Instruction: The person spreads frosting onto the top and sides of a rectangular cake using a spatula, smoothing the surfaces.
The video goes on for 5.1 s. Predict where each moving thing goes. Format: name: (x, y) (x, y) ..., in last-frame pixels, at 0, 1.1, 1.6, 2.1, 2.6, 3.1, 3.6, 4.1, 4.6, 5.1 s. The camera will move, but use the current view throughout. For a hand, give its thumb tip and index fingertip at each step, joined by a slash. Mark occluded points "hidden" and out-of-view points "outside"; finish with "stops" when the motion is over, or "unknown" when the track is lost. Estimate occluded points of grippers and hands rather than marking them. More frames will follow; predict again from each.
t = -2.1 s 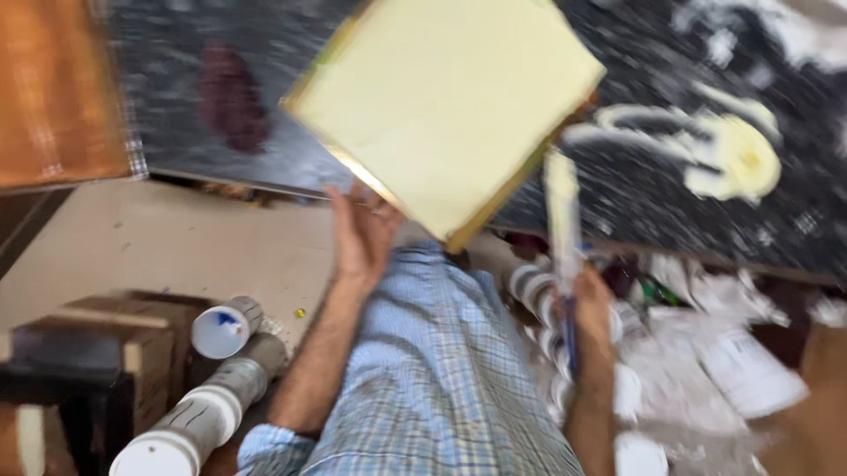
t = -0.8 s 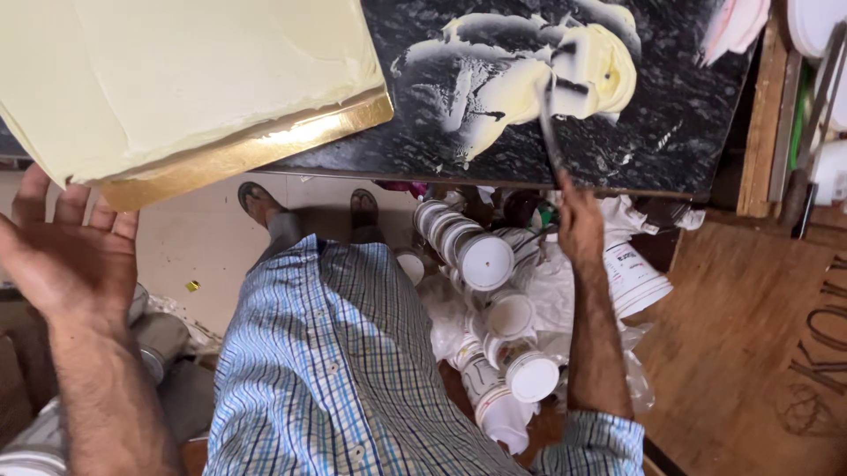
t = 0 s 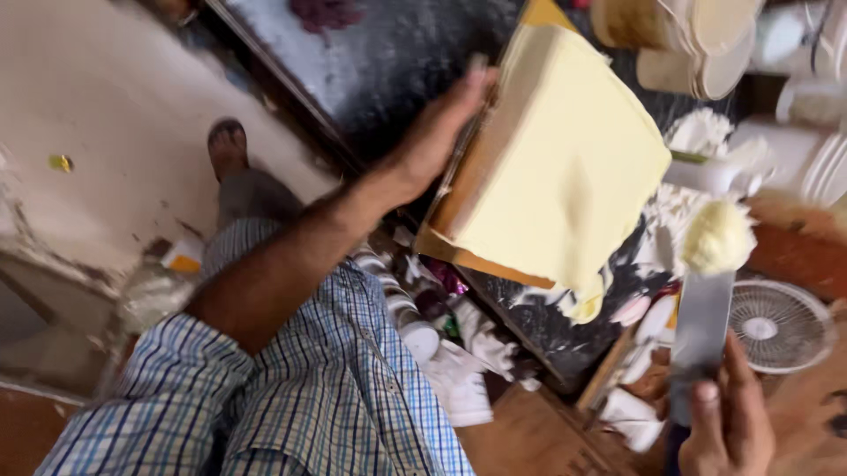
yellow frosted cake on gold board: (556, 156) (539, 145) (551, 135) (576, 188) (536, 145) (518, 124) (563, 137) (564, 153) (557, 131) (554, 136)
blue-handled spatula: (701, 337) (588, 98) (591, 120) (611, 334) (556, 320) (568, 279) (538, 308) (680, 285) (583, 157) (557, 192)
left hand: (469, 77)/(503, 70) (465, 68)/(501, 74) (475, 75)/(510, 74) (528, 145)/(551, 98) (421, 276)/(451, 243) (464, 249)/(491, 211) (451, 257)/(447, 183) (449, 200)/(465, 180) (474, 195)/(490, 185) (483, 193)/(497, 181)
right hand: (697, 385)/(719, 336) (659, 160)/(603, 119) (668, 189)/(600, 145) (640, 411)/(640, 372) (540, 361)/(550, 348) (551, 304)/(565, 292) (541, 319)/(543, 302) (707, 330)/(713, 285) (659, 210)/(606, 168) (625, 220)/(576, 196)

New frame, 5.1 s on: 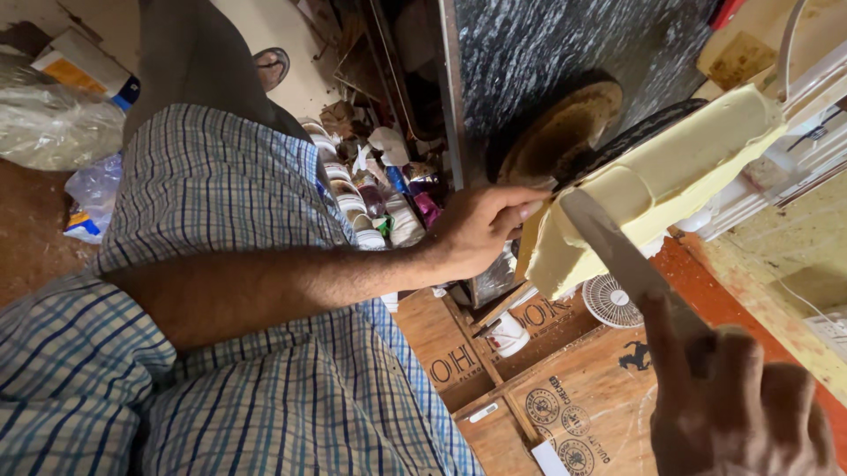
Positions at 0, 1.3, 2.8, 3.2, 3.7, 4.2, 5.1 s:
yellow frosted cake on gold board: (648, 185) (686, 235) outside outside (825, 405) outside outside
blue-handled spatula: (633, 271) (552, 372) (616, 320) (663, 337) (623, 362) (653, 418) (653, 418)
purple rag: outside outside outside outside outside outside (377, 95)
left hand: (526, 208)/(546, 197) (600, 14)/(586, 15) (780, 32)/outside outside outside outside (391, 110)/(384, 43)
right hand: (704, 352)/(659, 294) (559, 400)/(554, 364) (451, 226)/(469, 216) (510, 222)/(520, 214) (464, 266)/(486, 258) (453, 163)/(501, 156) (326, 174)/(366, 111)

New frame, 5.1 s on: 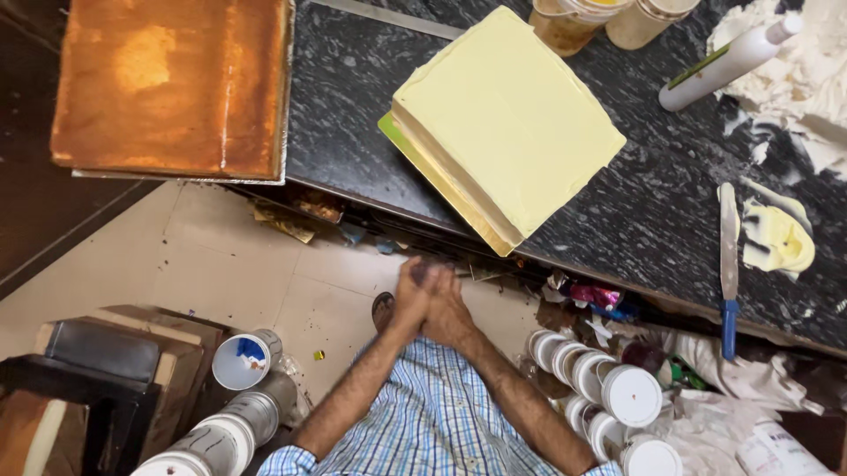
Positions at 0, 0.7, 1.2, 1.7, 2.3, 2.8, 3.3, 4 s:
yellow frosted cake on gold board: (506, 128) (506, 128) (506, 128) (506, 128) (506, 128) (533, 151) (505, 125) (505, 125)
purple rag: (423, 274) (425, 276) (381, 263) (410, 288) (367, 284) (359, 217) (362, 162) (367, 144)
left hand: (434, 274)/(423, 258) (368, 284)/(395, 273) (384, 272)/(399, 260) (416, 291)/(393, 263) (331, 262)/(365, 259) (347, 187)/(362, 194) (382, 149)/(370, 141) (388, 129)/(377, 130)
right hand: (426, 316)/(416, 281) (428, 239)/(420, 248) (378, 250)/(378, 241) (410, 283)/(395, 270) (424, 243)/(432, 231) (450, 247)/(445, 230) (635, 224)/(633, 227) (709, 121)/(699, 121)

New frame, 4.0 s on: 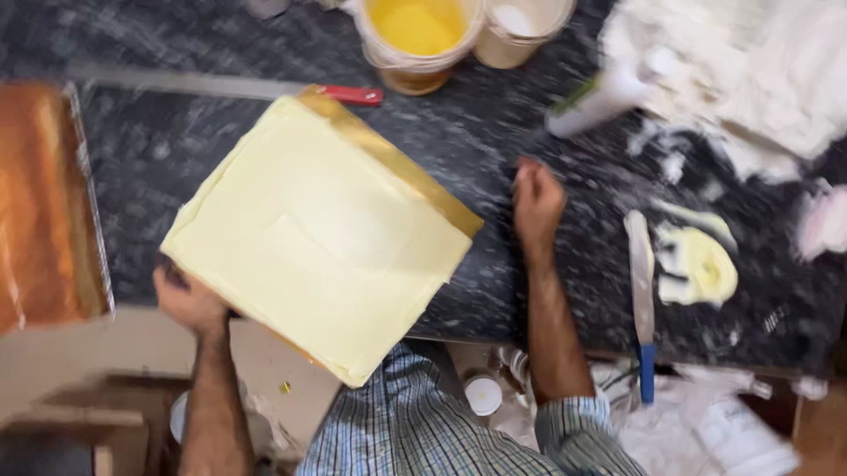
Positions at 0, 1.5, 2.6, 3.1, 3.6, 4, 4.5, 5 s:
purple rag: (173, 275) hidden (408, 357) (236, 390) (221, 384) (15, 312) (117, 252) (117, 252)
long black-handled knife: hidden (824, 209) (406, 370) (320, 440) (282, 421) (273, 453) (183, 401) (439, 281)
left hand: (180, 262)/(173, 261) (401, 315)/(398, 314) (389, 340)/(398, 341) (186, 386)/(229, 366) (184, 367)/(210, 365) outside (228, 398)/(237, 391) (98, 335)/(117, 309)
right hand: (517, 165)/(511, 162) (841, 280)/outside (441, 430)/(456, 426) outside (325, 440)/(339, 428) (371, 459)/(380, 448) (307, 425)/(322, 416) (457, 395)/(443, 360)

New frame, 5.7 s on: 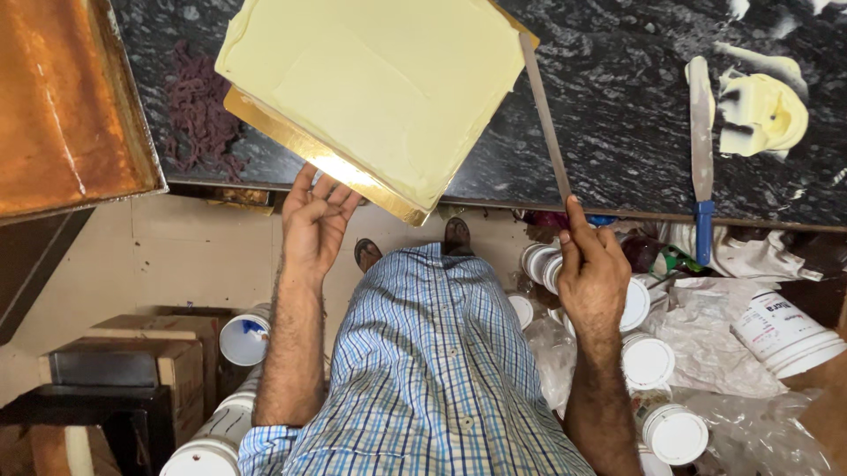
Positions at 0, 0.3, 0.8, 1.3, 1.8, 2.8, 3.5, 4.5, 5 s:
yellow frosted cake on gold board: (377, 90) (380, 91) (377, 93) (383, 108) (394, 105) (384, 109) (370, 80) (376, 106) (374, 104)
long black-handled knife: (551, 139) (488, 135) (518, 155) (554, 116) (408, 148) (523, 125) (656, 129) (511, 124) (337, 194)
left hand: (334, 208)/(323, 155) (338, 204)/(325, 152) (376, 232)/(362, 186) (307, 216)/(323, 175) (333, 219)/(341, 177) (329, 216)/(348, 171) (352, 212)/(375, 188) (256, 192)/(334, 163) (279, 194)/(340, 168)
right hand: (565, 235)/(574, 198) (530, 242)/(530, 206) (527, 234)/(520, 195) (579, 208)/(582, 171) (480, 238)/(469, 204) (549, 222)/(550, 186) (625, 209)/(643, 175) (541, 215)/(539, 180) (432, 257)/(415, 224)

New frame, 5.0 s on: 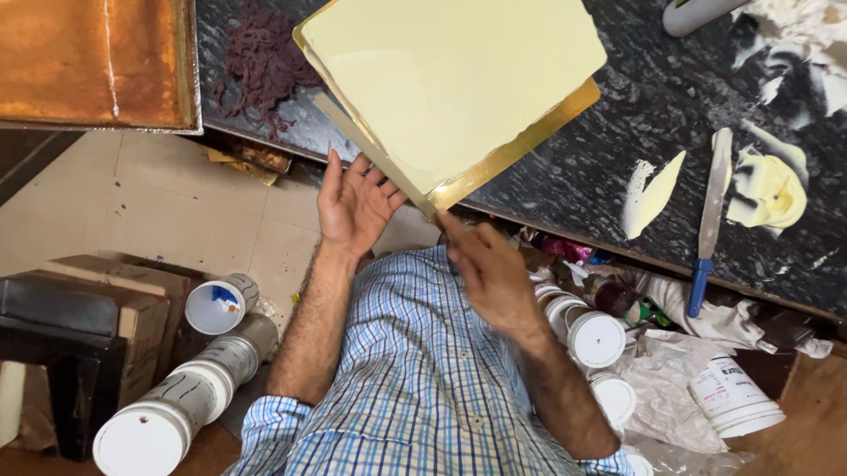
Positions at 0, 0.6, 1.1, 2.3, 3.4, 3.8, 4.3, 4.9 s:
yellow frosted cake on gold board: (450, 82) (440, 64) (437, 59) (432, 67) (455, 78) (438, 65) (432, 49) (432, 61)
long black-handled knife: (386, 164) (575, 214) (651, 188) (566, 32) (392, 121) (620, 88) (622, 139) (576, 45)
left hand: (326, 152)/(389, 139) (311, 135)/(374, 128) (243, 134)/(314, 104) (270, 139)/(326, 109) (294, 135)/(342, 112) (282, 127)/(331, 101) (273, 117)/(321, 90) (272, 118)/(321, 91)
right hand: (467, 246)/(457, 210) (555, 277)/(573, 242) (642, 217)/(666, 181) (591, 126)/(595, 89) (458, 202)/(446, 169) (587, 210)/(606, 175) (593, 214)/(609, 182) (596, 150)/(600, 114)

